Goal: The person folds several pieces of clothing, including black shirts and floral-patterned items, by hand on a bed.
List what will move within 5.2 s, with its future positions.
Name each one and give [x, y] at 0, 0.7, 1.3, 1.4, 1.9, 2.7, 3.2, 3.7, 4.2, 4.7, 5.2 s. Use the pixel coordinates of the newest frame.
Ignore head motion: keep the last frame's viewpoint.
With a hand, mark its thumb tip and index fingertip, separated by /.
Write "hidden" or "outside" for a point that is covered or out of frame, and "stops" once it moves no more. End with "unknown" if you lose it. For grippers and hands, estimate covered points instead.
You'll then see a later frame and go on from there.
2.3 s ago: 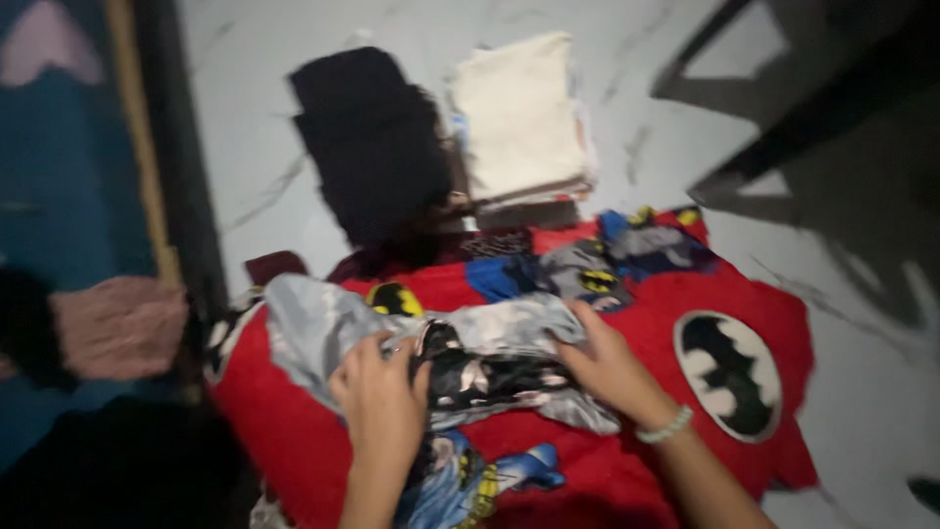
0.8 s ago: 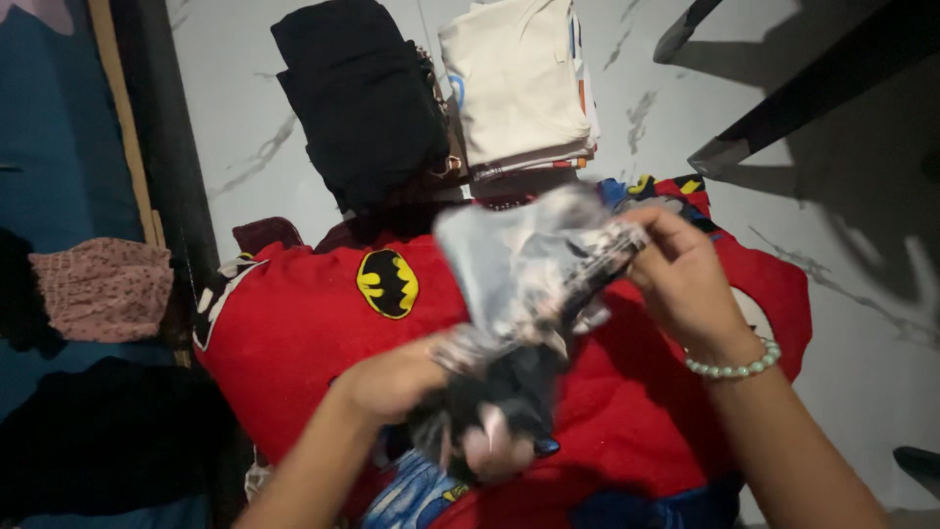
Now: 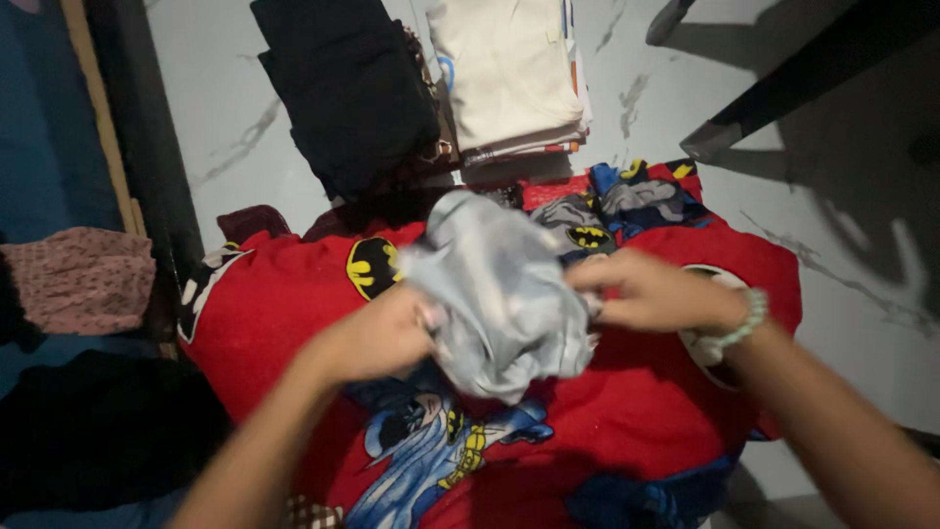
black floral satin shorts: [502, 301] [550, 254] [569, 163] [554, 180] [518, 202] [542, 128] [552, 127] [562, 269] [545, 202] [551, 220] [552, 299]
left hand: [444, 336]/[455, 326] [386, 344]/[385, 352] [409, 120]/[439, 101] [435, 138]/[475, 124] [394, 155]/[371, 150] [369, 38]/[341, 45] [384, 93]/[409, 44] [368, 237]/[383, 199] [553, 213]/[536, 166] [578, 259]/[547, 181] [555, 280]/[519, 192]
right hand: [582, 316]/[560, 308] [695, 206]/[708, 175] [707, 173]/[705, 125] [656, 204]/[642, 122] [679, 143]/[690, 149] [737, 67]/[742, 35] [781, 29]/[789, 11] [839, 173]/[845, 133] [572, 196]/[580, 182] [599, 209]/[570, 201] [554, 298]/[553, 215]

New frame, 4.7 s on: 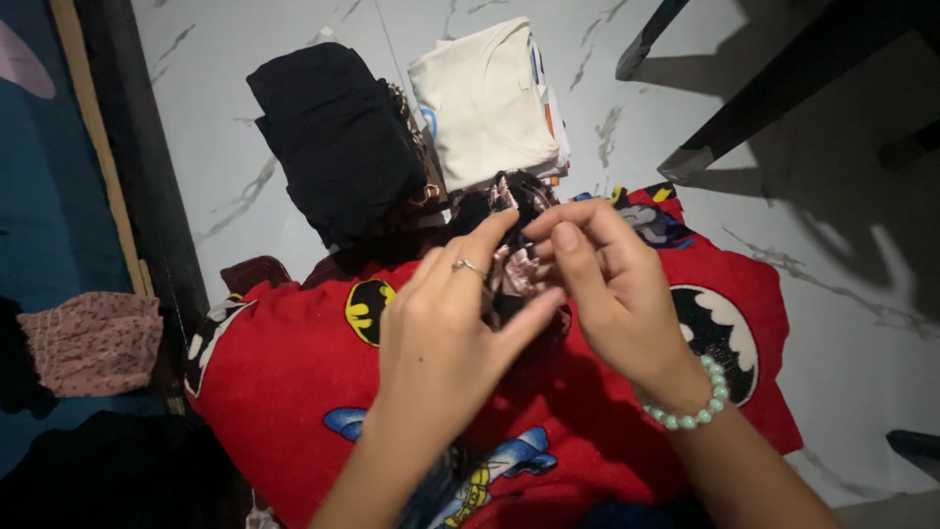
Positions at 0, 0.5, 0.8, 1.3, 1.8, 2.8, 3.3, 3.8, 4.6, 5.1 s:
black floral satin shorts: [517, 250] [518, 322] [532, 287] [562, 298] [478, 403] [528, 354] [522, 348] [528, 344] [581, 351] [577, 350]
left hand: [542, 284]/[505, 216] [518, 304]/[478, 229] [523, 332]/[480, 274] [504, 343]/[492, 309] [281, 410]/[270, 422] [434, 355]/[433, 336] [442, 452]/[469, 400] [394, 481]/[419, 438] [517, 351]/[509, 337] [527, 379]/[488, 360]
right hand: [562, 237]/[537, 232] [524, 321]/[514, 246] [553, 296]/[545, 225] [595, 272]/[584, 210] [697, 377]/[683, 311] [587, 267]/[598, 277] [593, 271]/[600, 274] [611, 269]/[613, 268] [643, 304]/[645, 295] [644, 321]/[646, 297]

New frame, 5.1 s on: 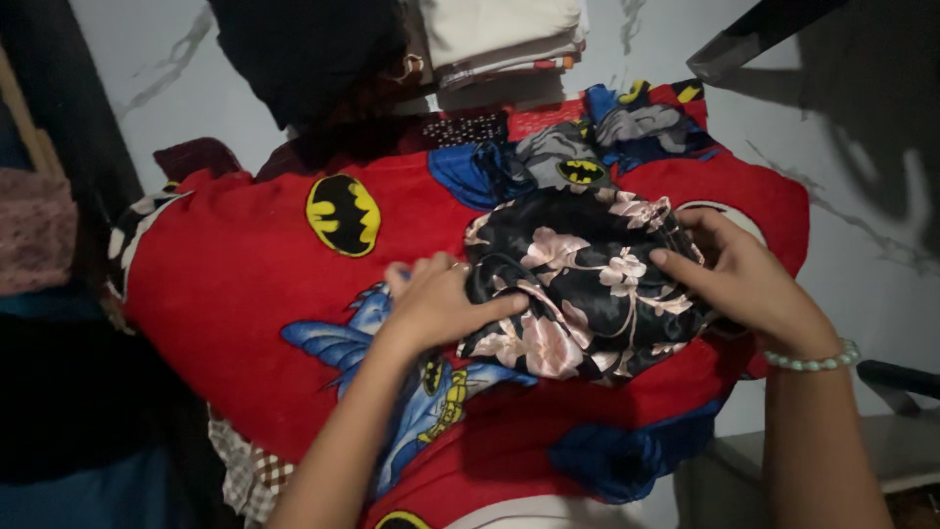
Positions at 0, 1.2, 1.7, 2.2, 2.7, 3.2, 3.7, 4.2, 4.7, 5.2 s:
black floral satin shorts: [576, 285] [427, 192] [397, 174] [419, 192] [420, 118] outside outside outside outside outside
left hand: [517, 313]/[472, 288] [353, 235]/[429, 186] [371, 222]/[406, 179] [323, 215]/[300, 142] [360, 207]/[299, 111] outside outside outside outside outside
right hand: [658, 259]/[661, 231] [429, 283]/[454, 188] [400, 241]/[412, 178] [450, 188]/[440, 166] [429, 164]/[433, 106] outside outside outside outside outside

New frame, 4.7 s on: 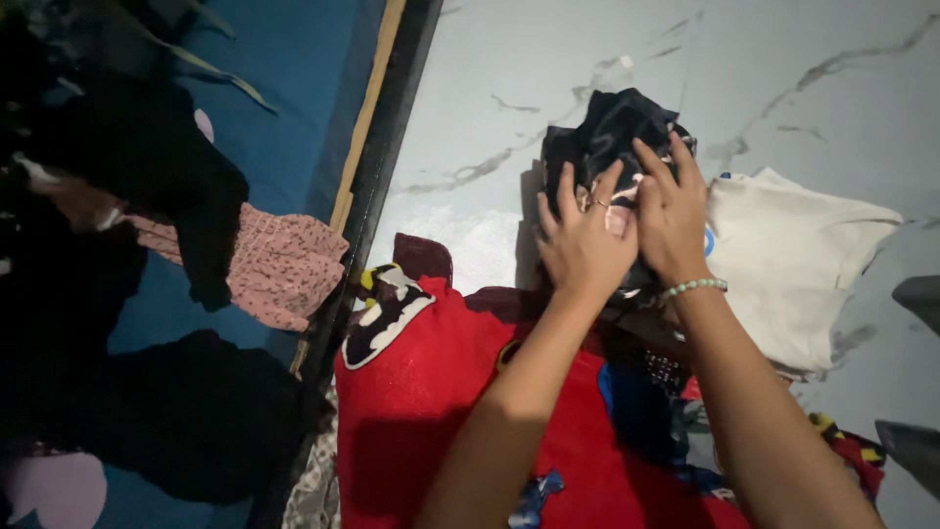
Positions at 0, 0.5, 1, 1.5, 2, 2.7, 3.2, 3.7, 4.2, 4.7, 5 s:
black floral satin shorts: [620, 159] [624, 164] [616, 204] stops
black strappy crop top: [164, 169] [164, 169] [164, 169] [175, 190] [325, 316] outside outside outside outside outside outside
left hand: [633, 217]/[615, 164] [636, 213]/[615, 160] [414, 305]/[405, 274] [153, 174]/[62, 157] [419, 369]/[394, 343] outside outside [627, 506]/[621, 482] [583, 470]/[578, 466] [535, 444]/[526, 440] [512, 479]/[504, 463]
right hand: [646, 182]/[637, 146] [643, 185]/[671, 131] [503, 375]/[505, 323] [425, 437]/[412, 385] [488, 408]/[483, 361] [753, 527]/[710, 478] outside outside outside outside outside

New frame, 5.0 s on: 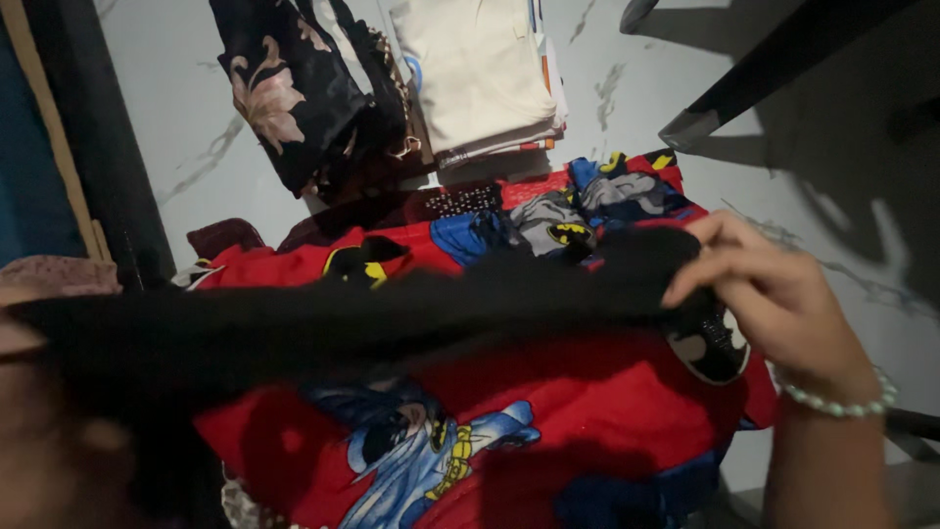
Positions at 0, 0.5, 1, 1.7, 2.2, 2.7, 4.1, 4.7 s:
black strappy crop top: [374, 323] [384, 263] [293, 285] [300, 296] [479, 225] [507, 316] [532, 293] [769, 478]
left hand: [116, 318]/[110, 312] [119, 257]/[107, 249] [124, 275]/[107, 269] [157, 296]/[119, 291] [259, 202]/[252, 190] [371, 408]/[369, 363] [295, 348]/[282, 325] [705, 441]/[710, 423]
right hand: [703, 287]/[678, 303] [650, 277]/[622, 301] [574, 299]/[579, 286] [521, 248]/[519, 243] [735, 166]/[742, 157] [668, 366]/[659, 336] [791, 318]/[793, 293] [890, 490]/[857, 479]

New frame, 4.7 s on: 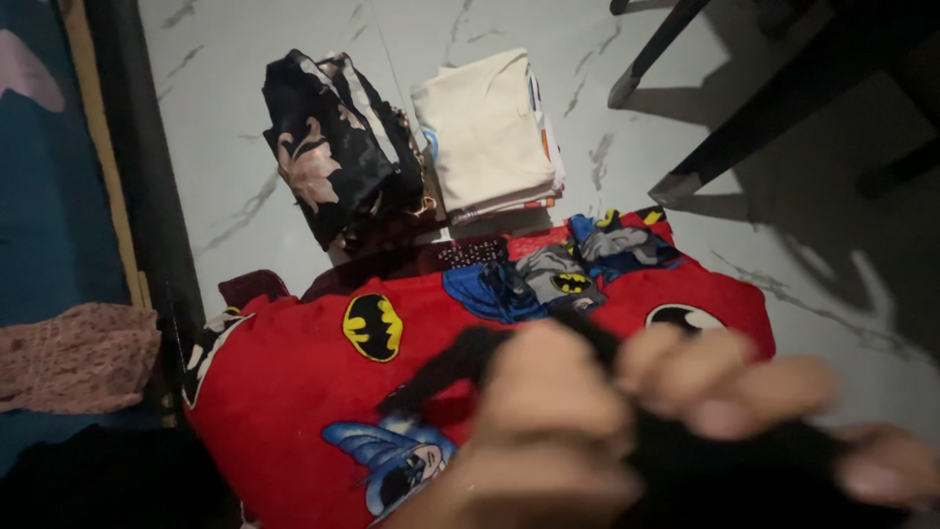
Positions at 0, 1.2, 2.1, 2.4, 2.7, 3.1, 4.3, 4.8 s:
black strappy crop top: [690, 463] [609, 310] [515, 318] [458, 316] [454, 329] [430, 316] [354, 136] [321, 115]
left hand: [653, 445]/[649, 423] [450, 226]/[446, 178] [406, 325]/[477, 290] [393, 300]/[449, 282] [400, 293]/[453, 288] [370, 316]/[381, 273] [316, 141]/[294, 134] [302, 122]/[274, 97]
right hand: [816, 493]/[782, 480] [627, 249]/[611, 218] [602, 328]/[581, 339] [568, 334]/[562, 304] [492, 328]/[488, 279] [480, 326]/[475, 292] [358, 84]/[375, 64] [310, 123]/[283, 83]

